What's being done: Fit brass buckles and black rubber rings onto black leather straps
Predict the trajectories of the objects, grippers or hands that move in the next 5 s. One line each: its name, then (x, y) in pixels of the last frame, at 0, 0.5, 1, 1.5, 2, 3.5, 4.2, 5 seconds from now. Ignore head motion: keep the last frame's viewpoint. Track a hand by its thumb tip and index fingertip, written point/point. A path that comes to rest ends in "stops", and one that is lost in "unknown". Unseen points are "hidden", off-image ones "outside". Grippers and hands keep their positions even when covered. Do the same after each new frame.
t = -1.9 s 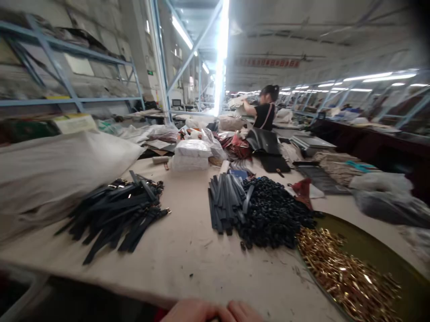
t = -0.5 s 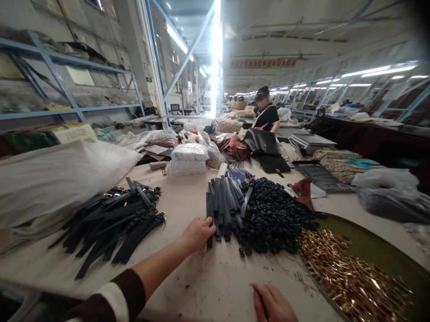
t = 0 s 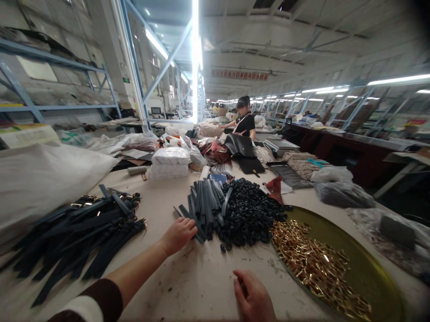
black leather strap: (186, 224) (195, 304) (200, 314) (209, 294) (214, 303) (212, 271) (212, 273) (217, 291)
black rubber ring: hidden hidden (224, 279) (224, 283) (225, 290) hidden hidden hidden
left hand: (192, 235)/(193, 236) (204, 285)/(207, 283) (211, 298)/(216, 295) (211, 293)/(209, 310) (215, 304)/(215, 321) (215, 268)/(214, 281) (215, 272)/(214, 284) (224, 301)/(222, 303)
right hand: (238, 285)/(234, 278) (225, 256)/(221, 257) (226, 279)/(228, 281) (226, 287)/(226, 285) (227, 292)/(227, 302) (304, 267)/(302, 266) (304, 267)/(306, 275) (228, 301)/(223, 306)

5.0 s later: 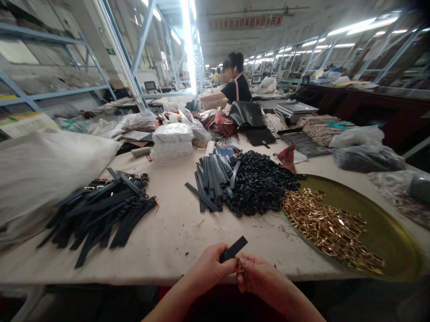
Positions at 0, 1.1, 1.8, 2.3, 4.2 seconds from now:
black leather strap: (229, 253) (226, 260) (232, 259) (231, 263) (256, 257)
brass buckle: (241, 267) (230, 257) (226, 260) (226, 262) (247, 258)
left hand: (236, 261)/(234, 263) (228, 263)/(228, 276) (231, 263)/(231, 277) (231, 268)/(230, 281) (261, 266)/(266, 261)
right hand: (240, 261)/(235, 265) (234, 254)/(234, 255) (234, 260)/(232, 265) (228, 267)/(229, 264) unknown

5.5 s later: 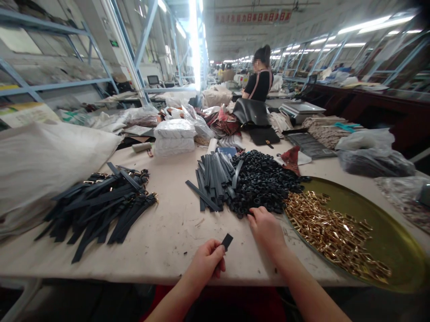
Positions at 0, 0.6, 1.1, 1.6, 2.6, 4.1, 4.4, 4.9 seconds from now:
black leather strap: (222, 248) (226, 249) (224, 252) (227, 260) (228, 265) (235, 264) (227, 269) (222, 270)
brass buckle: hidden hidden hidden hidden (229, 263) (233, 264) (232, 265) (237, 268)
black rubber ring: hidden (240, 241) (238, 246) (238, 256) (238, 259) (238, 264) (239, 269) (237, 276)
left hand: (226, 247)/(225, 254) (229, 248)/(229, 257) (226, 253)/(227, 263) (224, 263)/(223, 276) (229, 269)/(234, 256) (234, 265)/(234, 253) (232, 267)/(229, 260) (231, 271)/(225, 270)
right hand: (252, 217)/(250, 216) (243, 238)/(239, 242) (240, 244)/(237, 250) (240, 255)/(239, 259) (240, 256)/(237, 256) (242, 257)/(231, 264) (237, 261)/(233, 271) (236, 268)/(238, 277)

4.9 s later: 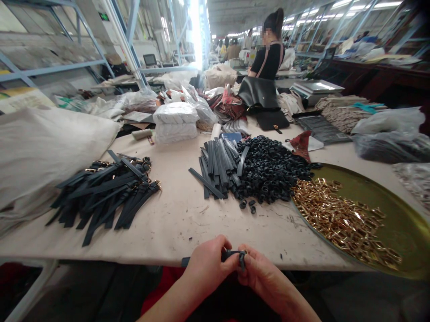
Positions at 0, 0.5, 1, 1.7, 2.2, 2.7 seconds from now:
black leather strap: (227, 256) (229, 256) (236, 254) (231, 261) (232, 265) (236, 276)
brass buckle: (243, 254) (253, 247) (251, 251) (249, 256) hidden hidden
black rubber ring: (242, 261) (238, 256) (242, 254) (238, 262) (237, 268) (243, 279)
left hand: (237, 256)/(230, 255) (235, 265)/(239, 260) (240, 261)/(241, 259) (236, 270)/(244, 263) (238, 273)/(241, 264) (239, 283)/(241, 278)
right hand: (242, 255)/(243, 262) (240, 248)/(250, 252) (246, 246)/(245, 250) (241, 258)/(244, 259) (243, 268)/(243, 271) (250, 278)/(248, 280)

